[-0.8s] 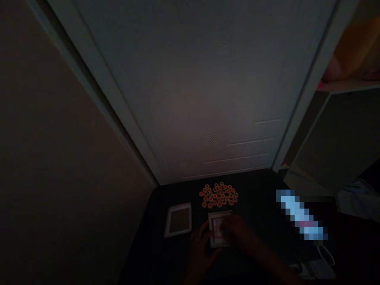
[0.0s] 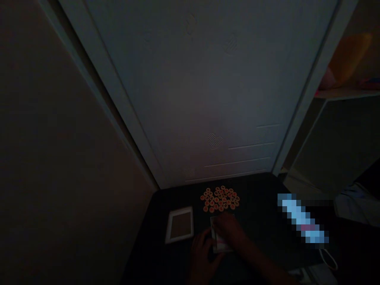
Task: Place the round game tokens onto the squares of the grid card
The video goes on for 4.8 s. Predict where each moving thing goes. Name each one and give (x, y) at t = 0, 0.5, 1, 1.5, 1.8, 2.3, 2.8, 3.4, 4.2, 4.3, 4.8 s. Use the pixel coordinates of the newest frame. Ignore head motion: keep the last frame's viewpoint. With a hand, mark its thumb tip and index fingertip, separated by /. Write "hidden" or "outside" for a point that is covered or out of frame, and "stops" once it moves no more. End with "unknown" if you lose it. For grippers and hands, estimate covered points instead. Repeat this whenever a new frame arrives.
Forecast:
left hand: (218, 254)/(217, 247) (217, 254)/(217, 250) (217, 253)/(217, 250) (218, 253)/(217, 248) (218, 253)/(217, 246) (217, 248)/(212, 236) (215, 245)/(212, 236) stops
right hand: (216, 226)/(216, 226) (217, 226)/(216, 226) (218, 226)/(214, 224) (244, 220)/(239, 217) (246, 227)/(242, 224) (245, 227)/(242, 223) (244, 228)/(242, 225) (246, 226)/(243, 224) (246, 225)/(243, 224) (246, 225)/(243, 224) (246, 218)/(244, 217)

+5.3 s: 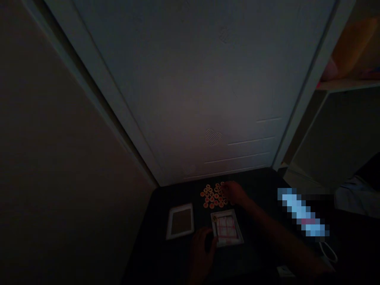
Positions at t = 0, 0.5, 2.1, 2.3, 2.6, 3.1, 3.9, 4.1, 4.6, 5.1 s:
round wooden game token: (223, 188) (221, 187) (217, 215) stops
right hand: (224, 189)/(223, 190) (221, 187)/(222, 189) (218, 220)/(216, 221) (219, 222)/(216, 220) (220, 222)/(216, 219) (218, 221)/(216, 218) (219, 220)/(217, 219) (218, 220)/(217, 219) (223, 222)/(219, 219) (241, 219)/(237, 216)

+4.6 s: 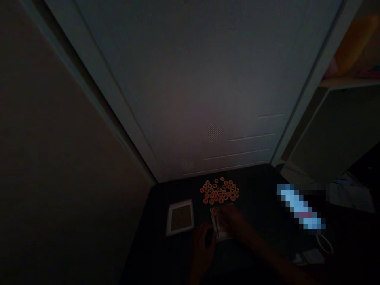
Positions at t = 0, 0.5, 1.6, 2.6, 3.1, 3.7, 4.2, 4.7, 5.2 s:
left hand: (214, 235)/(214, 229) (214, 234)/(214, 228) (210, 224)/(210, 217) (202, 188)/(203, 184) (206, 186)/(206, 185) (209, 183)/(211, 181) (218, 180)/(219, 178) (221, 181)/(224, 179) (221, 179)/(223, 176)
right hand: (223, 218)/(219, 215) (241, 214)/(237, 212) (253, 216)/(250, 213) stops

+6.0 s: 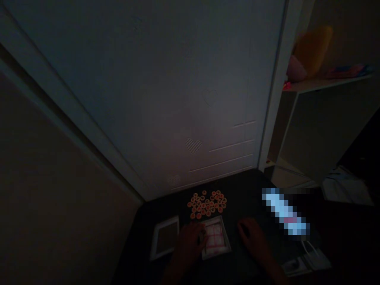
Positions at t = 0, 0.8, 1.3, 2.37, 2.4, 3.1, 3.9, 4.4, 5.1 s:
left hand: (204, 237)/(205, 232) (204, 238)/(206, 230) (206, 236)/(202, 221) (202, 229)/(203, 228) (202, 229)/(203, 228) (192, 230)/(193, 232) (202, 230)/(201, 218) (199, 235)/(198, 226) (205, 261)/(204, 250)

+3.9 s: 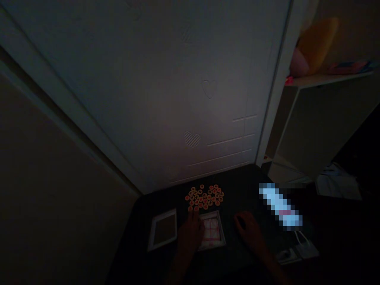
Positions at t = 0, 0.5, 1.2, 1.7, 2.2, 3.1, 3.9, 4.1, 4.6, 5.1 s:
round wooden game token: (214, 201) (214, 201) (214, 201) (212, 201) (211, 199) (205, 212) (205, 218) stops
left hand: (199, 222)/(199, 211) (196, 227)/(195, 218) (202, 251)/(201, 242) (201, 251)/(202, 244) (202, 253)/(202, 245) (203, 253)/(203, 247) (202, 253)/(203, 246) (202, 254)/(203, 247) (202, 253)/(203, 250) (198, 250)/(198, 238)
right hand: (237, 218)/(234, 218) (237, 218)/(234, 218) (234, 215)/(233, 213) (211, 205)/(210, 206) (212, 205)/(211, 207) (209, 224)/(205, 221) (208, 222)/(207, 222) (209, 222)/(208, 222) (209, 220)/(208, 221) (219, 215)/(217, 209)

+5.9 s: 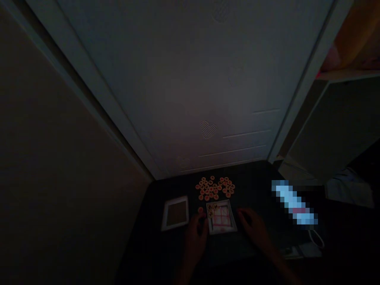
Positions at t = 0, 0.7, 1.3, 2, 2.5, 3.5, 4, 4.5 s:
round wooden game token: (210, 183) (210, 183) (210, 182) (215, 190) (222, 203) stops
left hand: (207, 221)/(205, 216) (209, 184)/(212, 182) (212, 183)/(212, 182) (216, 191)/(215, 189) (221, 208)/(222, 206) (222, 209)/(224, 202) (221, 209)/(223, 203) (215, 194)/(215, 192)

